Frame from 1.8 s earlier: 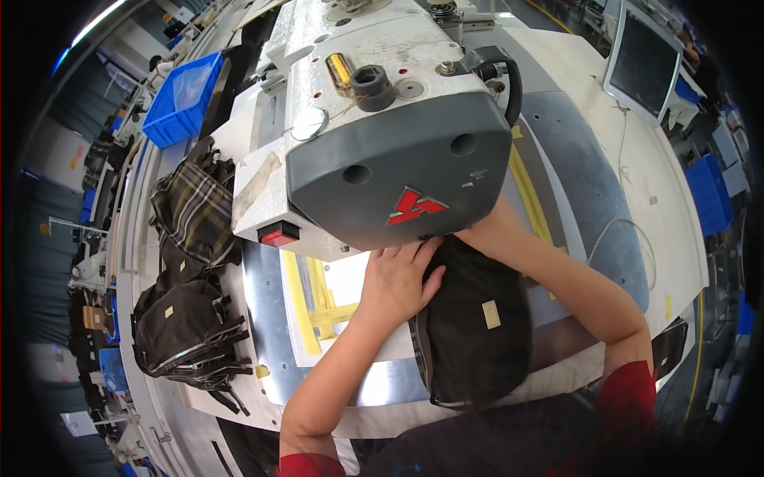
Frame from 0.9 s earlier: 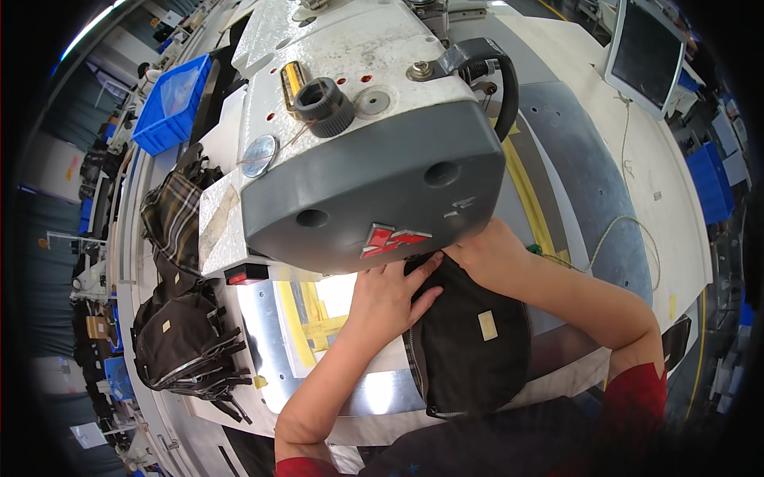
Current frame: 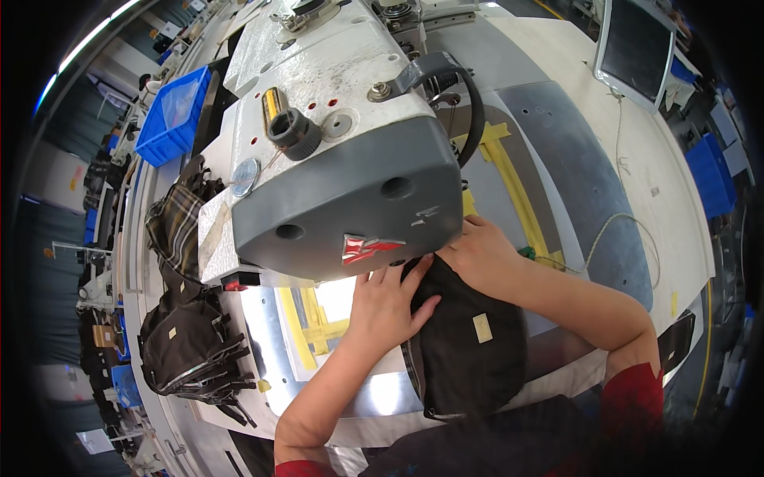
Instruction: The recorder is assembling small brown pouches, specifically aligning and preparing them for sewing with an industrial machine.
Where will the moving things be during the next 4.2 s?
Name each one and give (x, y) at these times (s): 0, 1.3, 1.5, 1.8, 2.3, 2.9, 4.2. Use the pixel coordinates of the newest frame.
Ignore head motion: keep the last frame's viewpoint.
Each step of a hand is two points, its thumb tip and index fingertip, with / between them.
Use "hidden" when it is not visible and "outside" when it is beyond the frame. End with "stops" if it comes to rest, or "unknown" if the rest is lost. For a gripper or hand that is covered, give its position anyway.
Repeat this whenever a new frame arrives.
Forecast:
dark brown zippered pouch: (466, 334) (454, 334) (455, 333) (457, 335) (456, 335) (454, 328) (453, 326)
left hand: (433, 295)/(430, 254) (398, 280)/(417, 252) (401, 280)/(417, 255) (397, 276)/(420, 253) (396, 274)/(419, 252) (397, 271)/(419, 246) (402, 262)/(421, 244)
right hand: (446, 257)/(435, 238) (449, 258)/(445, 246) (449, 254)/(447, 245) (451, 256)/(450, 247) (449, 254)/(450, 246) (449, 245)/(454, 244) (451, 242)/(455, 241)

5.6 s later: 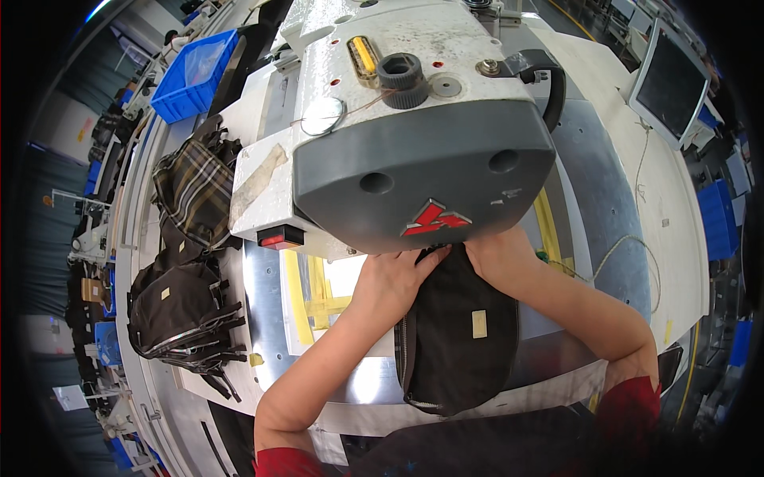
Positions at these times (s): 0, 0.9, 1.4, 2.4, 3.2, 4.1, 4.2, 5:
dark brown zippered pouch: (458, 327) (458, 321) (457, 318) (457, 322) (454, 398) (448, 391) (447, 392) (443, 405)
green thread snips: (541, 255) (541, 255) (541, 255) (541, 255) (541, 255) (478, 297) (485, 283) (497, 271)
left hand: (419, 268)/(444, 247) (422, 254)/(441, 237) (419, 249)/(441, 229) (425, 255)/(442, 237) (438, 359)/(443, 339) (432, 350)/(443, 331) (430, 350)/(441, 331) (426, 362)/(432, 351)
right hand: (470, 244)/(465, 234) (471, 233)/(466, 226) (471, 232)/(467, 225) (471, 234)/(467, 227) (502, 341)/(488, 330) (468, 308)/(478, 295) (475, 298)/(488, 286) (456, 364)/(450, 347)

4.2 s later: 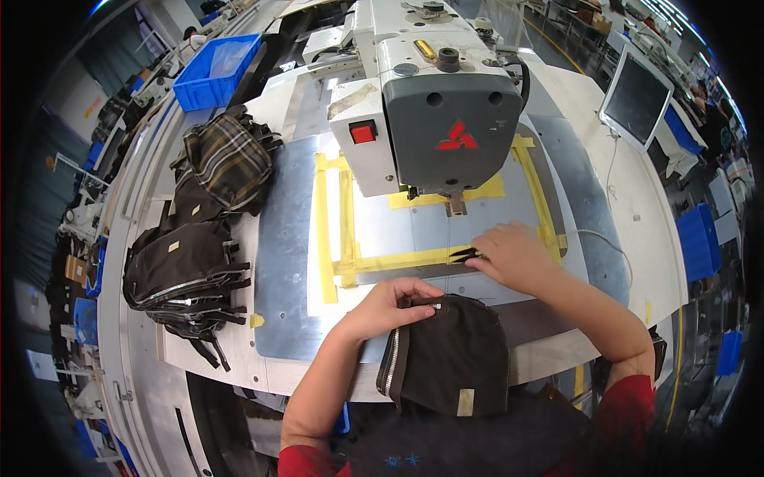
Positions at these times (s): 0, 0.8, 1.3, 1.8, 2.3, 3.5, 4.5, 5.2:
dark brown zippered pouch: (446, 355) (451, 345) (456, 354) (444, 341) (450, 338) (506, 281) (517, 287) (524, 270)
green thread snips: (480, 250) (490, 237) (490, 237) (490, 237) (490, 237) hidden hidden hidden
left hand: (431, 311)/(440, 296) (434, 303)/(441, 286) (430, 320)/(436, 318) (441, 302)/(438, 291) (445, 294)/(439, 283) (453, 275)/(461, 251) (429, 277)/(449, 248) (442, 287)/(451, 260)
right hand: (470, 267)/(481, 255) (460, 305)/(456, 286) (466, 320)/(465, 310) (467, 287)/(463, 294) (461, 273)/(459, 282) (604, 220)/(581, 209) (646, 241)/(621, 217) (620, 221)/(591, 210)

